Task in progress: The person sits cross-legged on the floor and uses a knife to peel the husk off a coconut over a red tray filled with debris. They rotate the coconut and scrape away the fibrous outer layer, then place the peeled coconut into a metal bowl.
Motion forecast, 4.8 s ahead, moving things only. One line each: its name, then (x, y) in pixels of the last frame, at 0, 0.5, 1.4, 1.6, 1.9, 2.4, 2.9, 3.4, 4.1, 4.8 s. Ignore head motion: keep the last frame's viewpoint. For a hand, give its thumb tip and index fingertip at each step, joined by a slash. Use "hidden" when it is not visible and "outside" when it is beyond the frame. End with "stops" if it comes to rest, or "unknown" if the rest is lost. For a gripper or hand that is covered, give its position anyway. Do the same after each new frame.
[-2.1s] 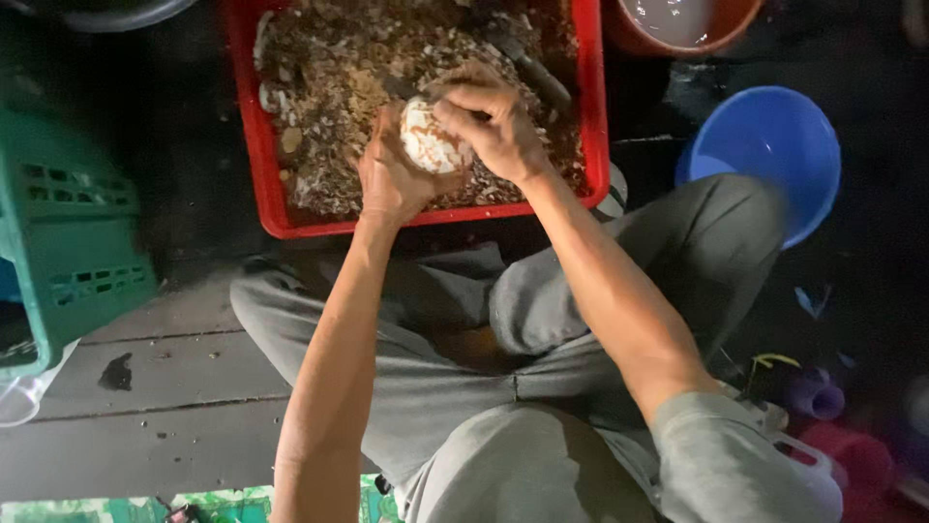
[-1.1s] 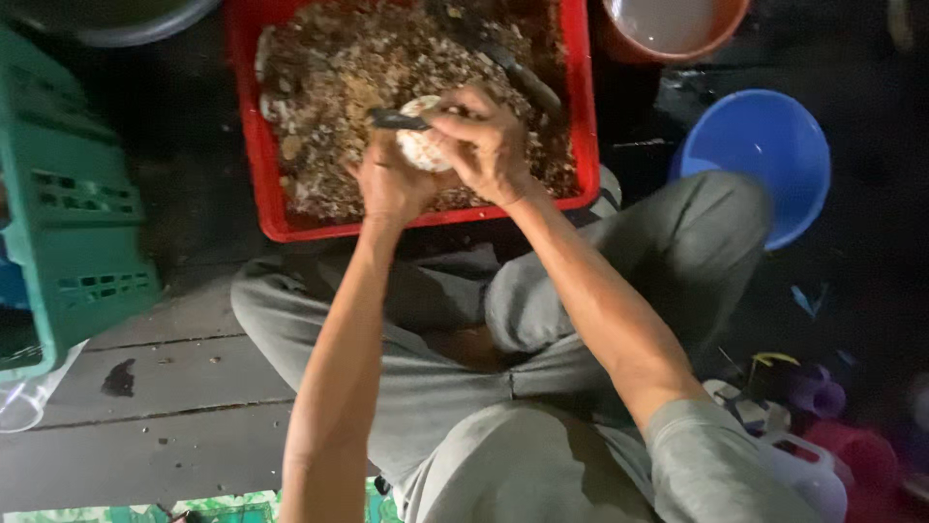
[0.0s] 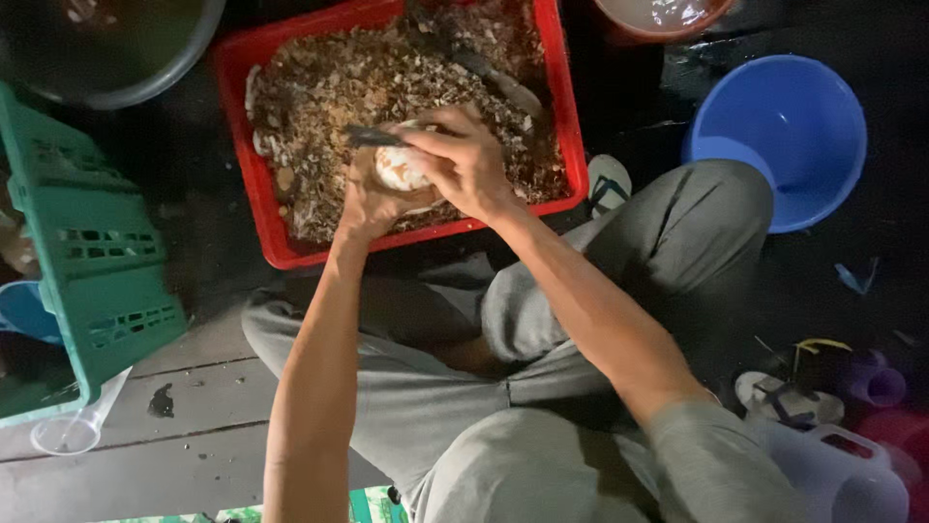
peeled white coconut: (405, 160) (419, 158) (413, 168) (415, 167) (415, 164) (416, 170) (408, 160) (397, 148) (173, 27) (180, 26)
small dark peeling knife: (389, 138) (478, 130) (457, 119) (457, 119) (457, 119) (457, 119) hidden hidden hidden hidden
large long-bladed knife: (491, 73) (491, 73) (487, 68) (475, 70) (454, 85) (456, 76) (432, 100) (428, 96) (411, 90) (420, 76)
left hand: (437, 196)/(412, 143) (449, 188)/(406, 127) (445, 201)/(377, 143) (446, 203)/(379, 141) (451, 200)/(384, 135) (456, 208)/(379, 141) (447, 191)/(367, 138) (438, 171)/(356, 124) (205, 47)/(171, 25) (203, 65)/(175, 31)
right hand: (426, 141)/(424, 139) (459, 125)/(459, 119) (530, 79)/(529, 63) (523, 94)/(517, 86) (480, 146)/(489, 145) (485, 142)/(489, 127) (466, 150)/(472, 141) (470, 151)/(476, 120) (473, 151)/(474, 117) (477, 149)/(480, 119)

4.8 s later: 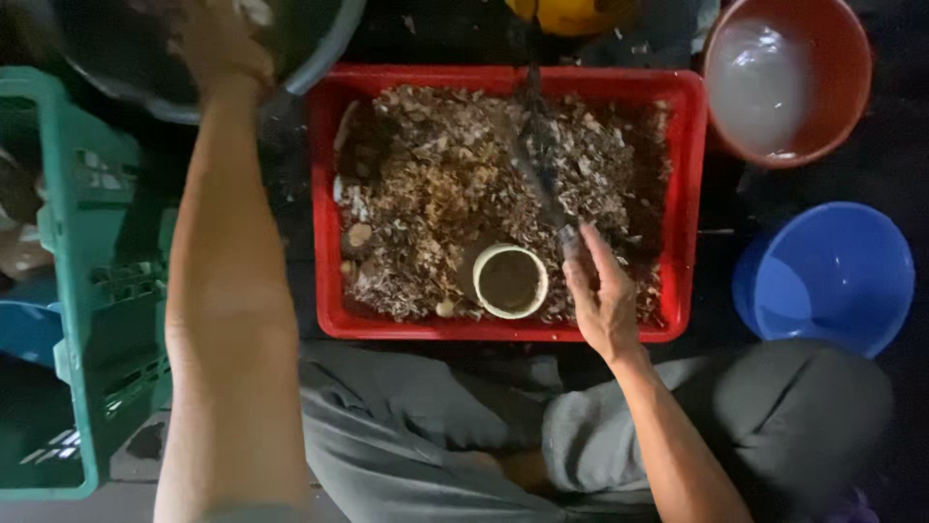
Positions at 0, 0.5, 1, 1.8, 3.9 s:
peeled white coconut: (247, 12) (224, 13) (496, 262) (338, 67) (653, 139)
large long-bladed knife: (544, 192) (570, 198) (560, 182) (567, 200) (552, 205)
left hand: (260, 57)/(238, 12) (269, 28)/outside (518, 310)/(488, 215) (381, 86)/(272, 22) outside
right hand: (571, 266)/(579, 230) (561, 256)/(567, 254) (555, 254)/(570, 238) (575, 265)/(584, 247) (566, 271)/(576, 237)

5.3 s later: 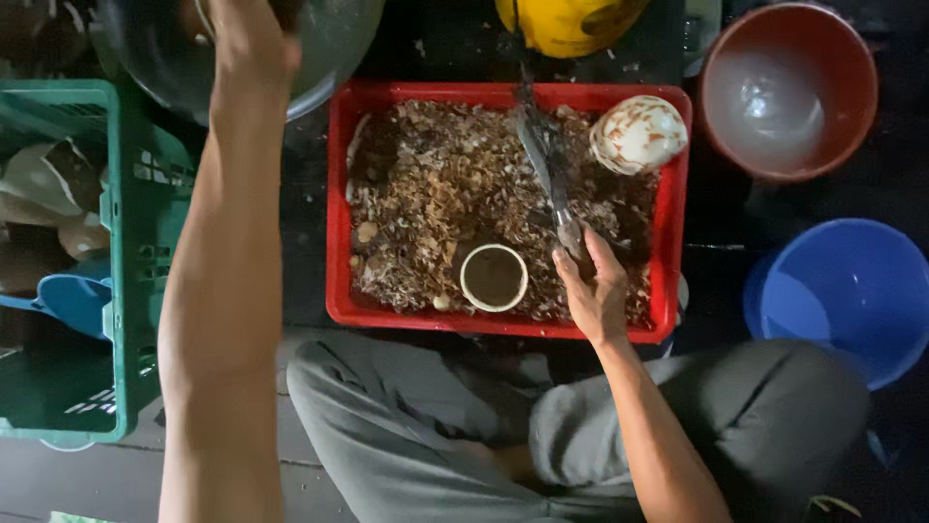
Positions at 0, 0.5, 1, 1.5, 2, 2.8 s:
large long-bladed knife: (550, 186) (562, 198) (569, 207) stops
brown unpeeled coconut: (250, 15) (512, 290) (485, 284) (497, 295) stops
broken coconut piece: (49, 182) (49, 182) (49, 182) (49, 182) (60, 186) outside
left hand: outside (515, 324)/(517, 252) (507, 312)/(479, 251) (151, 212)/(109, 197) (175, 195)/(165, 185) (122, 182)/(84, 157)
right hand: (560, 253)/(573, 223) (566, 264)/(567, 233) (552, 257)/(555, 230) (583, 242)/(588, 237) (601, 233)/(609, 237) (588, 231)/(600, 236)

